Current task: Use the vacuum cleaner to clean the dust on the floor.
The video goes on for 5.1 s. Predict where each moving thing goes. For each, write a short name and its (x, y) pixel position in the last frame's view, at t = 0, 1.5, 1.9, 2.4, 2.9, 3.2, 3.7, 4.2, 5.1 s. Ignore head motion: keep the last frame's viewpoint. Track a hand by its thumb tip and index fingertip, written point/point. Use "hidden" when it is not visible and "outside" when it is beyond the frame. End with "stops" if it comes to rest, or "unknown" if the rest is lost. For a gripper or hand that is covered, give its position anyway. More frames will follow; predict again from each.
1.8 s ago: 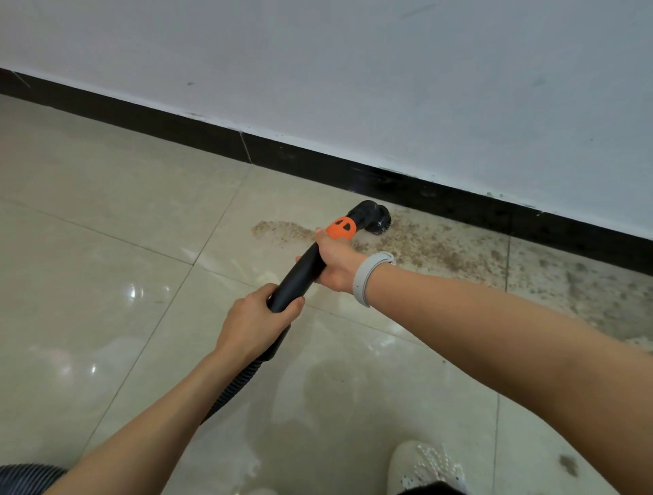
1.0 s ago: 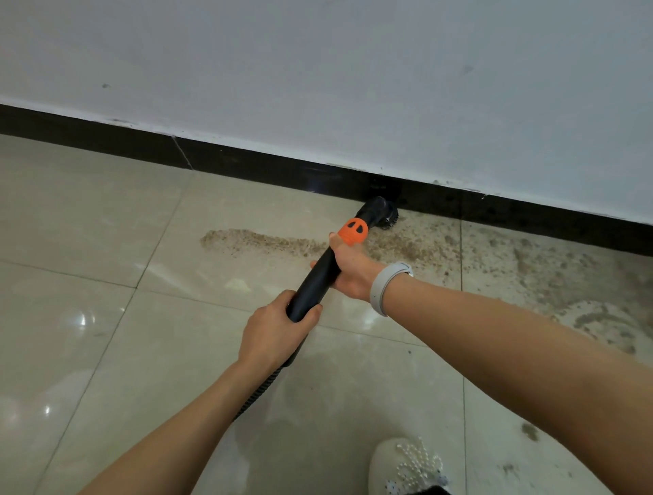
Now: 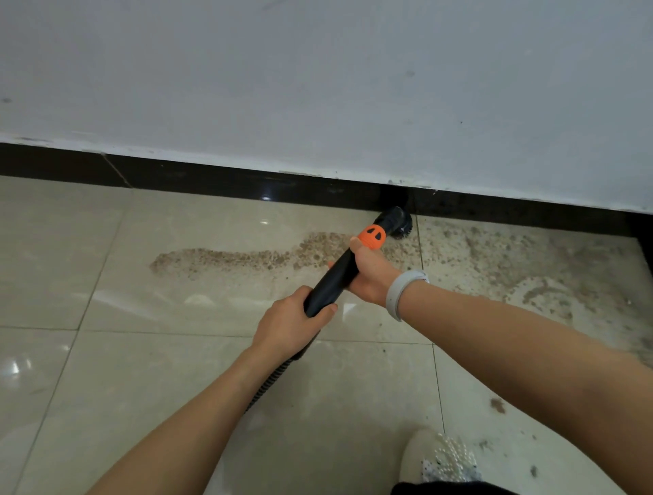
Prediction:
black vacuum wand with orange collar and hose: (345, 269) (381, 274) (270, 280) (75, 339) (24, 369) (59, 355) (28, 387) (80, 354) (66, 460)
left hand: (334, 300)/(318, 300) (365, 304)/(342, 290) (255, 319)/(237, 325) (60, 389)/(47, 425) (8, 412)/outside (18, 422)/outside (9, 410)/outside (69, 372)/(54, 412) (52, 475)/outside
right hand: (346, 242)/(350, 250) (376, 244)/(373, 255) (263, 246)/(269, 256) (53, 310)/(65, 312) outside/(13, 350) (63, 295)/(80, 307) (37, 332)/(43, 345) (95, 299)/(100, 312) (99, 390)/(98, 407)

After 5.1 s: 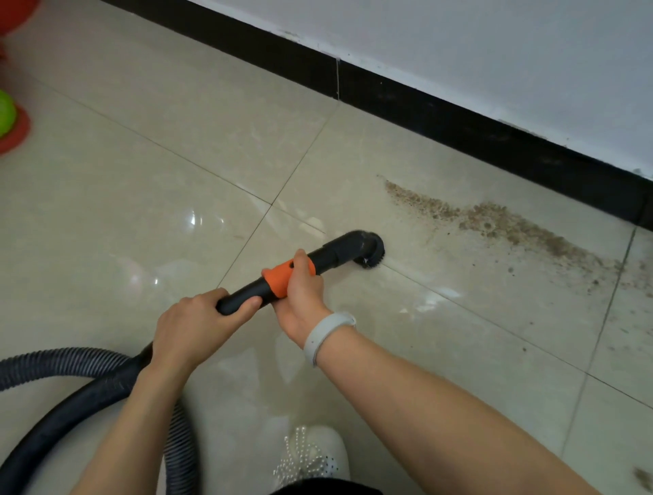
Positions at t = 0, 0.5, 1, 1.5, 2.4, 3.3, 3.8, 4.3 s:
black vacuum wand with orange collar and hose: (261, 290) (290, 223) (319, 235) (350, 260) (347, 230) (313, 276) (380, 301) (367, 248)
left hand: (254, 294)/(227, 315) (286, 228)/(266, 260) (317, 239)/(295, 273) (346, 265)/(320, 292) (347, 236)/(327, 262) (308, 282)/(284, 308) (377, 308)/(343, 322) (365, 253)/(340, 278)
right hand: (290, 253)/(285, 265) (302, 189)/(302, 198) (333, 198)/(333, 211) (366, 218)/(365, 233) (361, 191)/(363, 204) (333, 241)/(331, 250) (405, 268)/(402, 279) (383, 216)/(386, 226)

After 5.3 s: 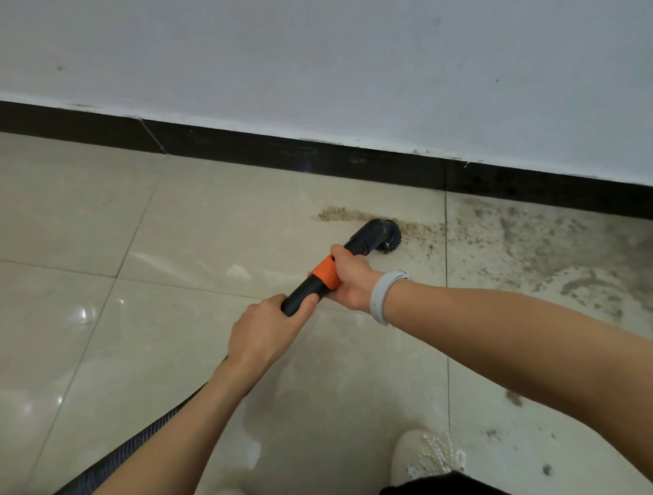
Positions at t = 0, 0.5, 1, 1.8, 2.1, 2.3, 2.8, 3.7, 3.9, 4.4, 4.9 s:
black vacuum wand with orange collar and hose: (314, 286) (364, 282) (254, 272) (280, 267) (307, 269) (325, 270) (371, 268) (238, 262) (234, 260) (279, 247) (281, 240)
left hand: (312, 291)/(290, 319) (362, 287)/(337, 312) (250, 276)/(236, 310) (275, 272)/(261, 305) (305, 274)/(289, 305) (324, 274)/(305, 304) (374, 272)/(350, 299) (236, 266)/(223, 300) (230, 263)/(218, 297) (275, 252)/(259, 281) (279, 249)/(255, 265)
right hand: (327, 253)/(330, 261) (378, 251)/(380, 259) (261, 232)/(265, 241) (289, 234)/(291, 241) (316, 236)/(318, 245) (334, 237)/(336, 246) (379, 237)/(381, 245) (246, 222)/(250, 231) (240, 223)/(243, 232) (284, 212)/(289, 220) (292, 204)/(294, 213)

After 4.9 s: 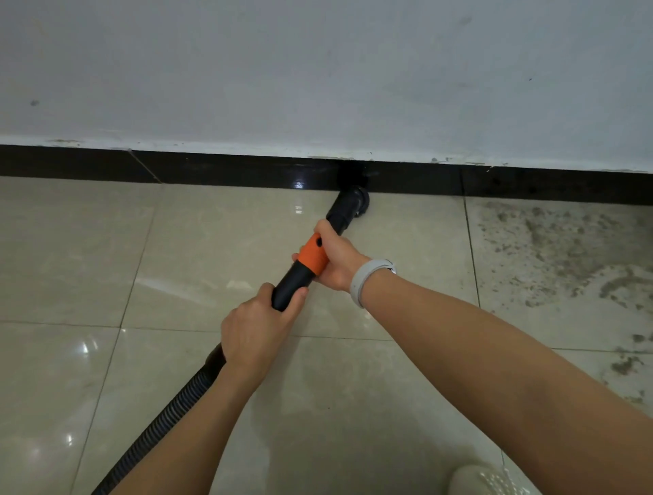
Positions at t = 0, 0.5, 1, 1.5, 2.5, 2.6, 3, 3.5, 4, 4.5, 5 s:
black vacuum wand with orange collar and hose: (300, 274) (256, 281) (179, 287) (257, 370) (301, 385) (306, 406) (343, 479) (362, 469) outside outside outside
left hand: (300, 286)/(275, 305) (254, 294)/(232, 317) (172, 298)/(159, 327) (252, 389)/(223, 423) (307, 402)/(279, 446) (311, 426)/(281, 468) outside outside outside outside outside
right hand: (307, 231)/(311, 241) (258, 238)/(263, 248) (176, 241)/(184, 251) (268, 319)/(269, 333) (304, 329)/(310, 341) (308, 350)/(314, 362) (362, 412)/(360, 432) (381, 399)/(376, 417) (288, 464)/(278, 464) (241, 466)/(239, 463) (360, 462)/(343, 461)

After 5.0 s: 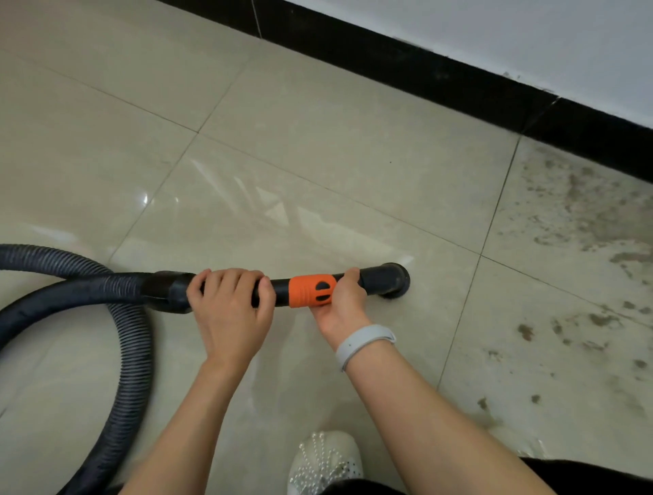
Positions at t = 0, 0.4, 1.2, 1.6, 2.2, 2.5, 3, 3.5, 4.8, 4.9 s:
black vacuum wand with orange collar and hose: (283, 293) (316, 257) (343, 214) (371, 289) (347, 338) (373, 328) (451, 241) (442, 247) (456, 163) (457, 161)
left hand: (255, 274)/(254, 282) (304, 270)/(277, 265) (342, 223)/(306, 230) (367, 302)/(330, 292) (339, 356)/(303, 332) (374, 344)/(329, 324) (444, 256)/(410, 254) (440, 260)/(411, 257) (463, 159)/(418, 171) (463, 158)/(418, 170)
right hand: (344, 266)/(330, 273) (369, 222)/(356, 230) (368, 176)/(362, 191) (406, 259)/(397, 268) (385, 316)/(377, 322) (407, 307)/(406, 316) (475, 208)/(468, 219) (464, 216)/(459, 223) (481, 138)/(477, 147) (484, 138)/(481, 147)

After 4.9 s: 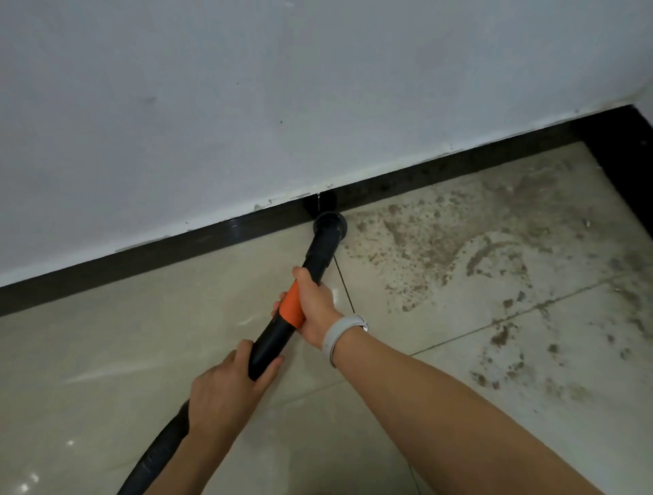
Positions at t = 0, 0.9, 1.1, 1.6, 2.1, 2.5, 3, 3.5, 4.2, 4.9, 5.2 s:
black vacuum wand with orange collar and hose: (279, 330) (366, 287) (392, 273) (435, 246) (494, 231) (534, 215) (548, 205) (543, 214) (450, 253) (298, 350) (283, 381)
left hand: (277, 348)/(250, 368) (368, 310)/(336, 306) (396, 294)/(367, 288) (436, 267)/(408, 254) (469, 265)/(452, 247) (509, 244)/(493, 226) (518, 232)/(503, 213) (511, 234)/(501, 210) (435, 285)/(415, 269) (295, 378)/(268, 398) (280, 415)/(255, 428)
right hand: (287, 275)/(292, 286) (369, 237)/(372, 250) (398, 224)/(400, 240) (442, 205)/(441, 219) (503, 197)/(503, 204) (549, 179)/(540, 188) (572, 171)/(564, 179) (567, 183)/(561, 192) (455, 216)/(453, 228) (306, 289)/(311, 300) (297, 317)/(303, 327)

